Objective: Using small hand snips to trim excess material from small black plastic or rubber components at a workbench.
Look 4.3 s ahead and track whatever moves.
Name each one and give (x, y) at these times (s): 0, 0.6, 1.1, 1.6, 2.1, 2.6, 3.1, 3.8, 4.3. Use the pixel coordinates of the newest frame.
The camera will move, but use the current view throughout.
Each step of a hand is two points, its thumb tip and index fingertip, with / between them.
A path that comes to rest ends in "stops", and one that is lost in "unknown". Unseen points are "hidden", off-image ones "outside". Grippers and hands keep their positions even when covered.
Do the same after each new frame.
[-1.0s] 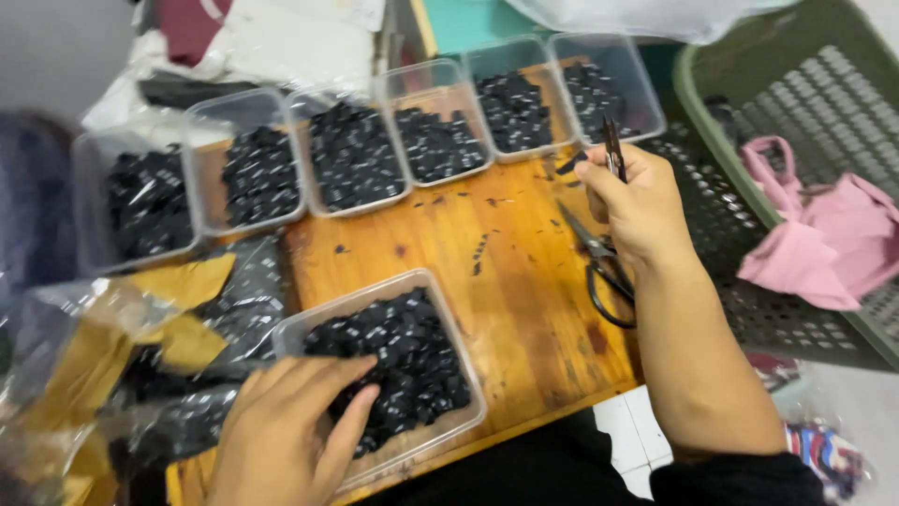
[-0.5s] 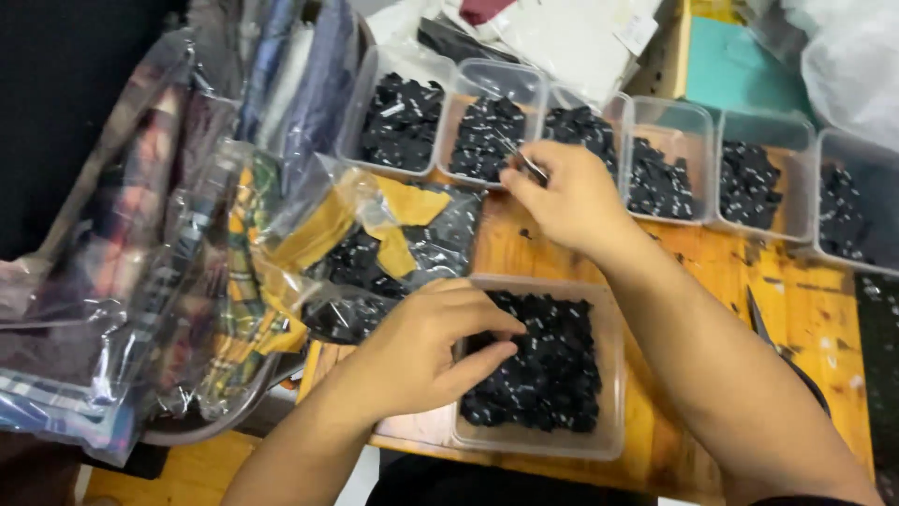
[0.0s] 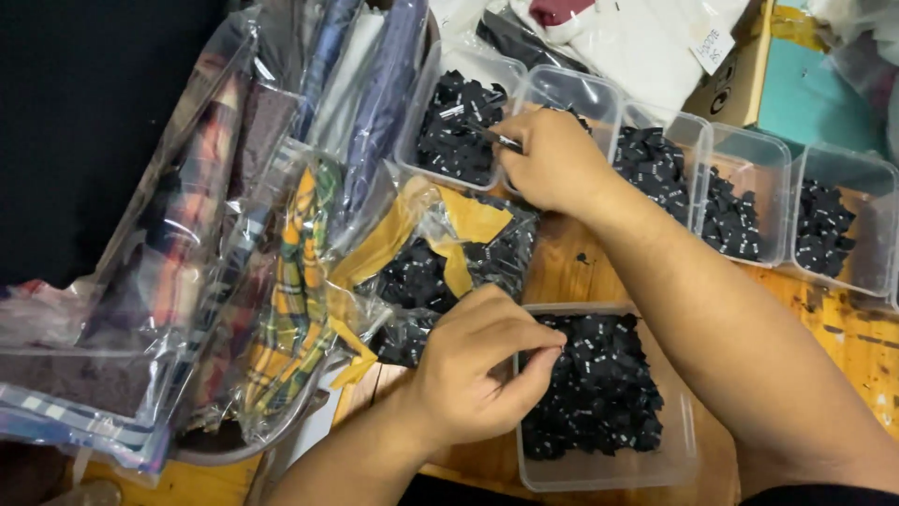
small black thread snips: (497, 138) (691, 315) (725, 288) (752, 273) (748, 274) (744, 278) (733, 298) (684, 337) (685, 340)
clear square tub of black labels: (601, 398) (605, 397) (612, 344) (612, 329) stops
small black label: hidden hidden hidden hidden hidden hidden (626, 293) (659, 299) (660, 303)
left hand: (555, 342)/(560, 342) (536, 316)/(546, 304) (566, 257)/(557, 253) (590, 271)/(611, 278) (569, 295)/(567, 311) (633, 303)/(651, 271) (635, 300)/(624, 289) (651, 306)/(666, 279) (654, 310)/(670, 283)
right hand: (501, 148)/(489, 130) (655, 319)/(646, 288) (693, 285)/(690, 256) (753, 284)/(748, 239) (735, 294)/(756, 274) (732, 297)/(751, 277) (726, 311)/(738, 286) (673, 345)/(681, 321) (671, 349)/(678, 323)

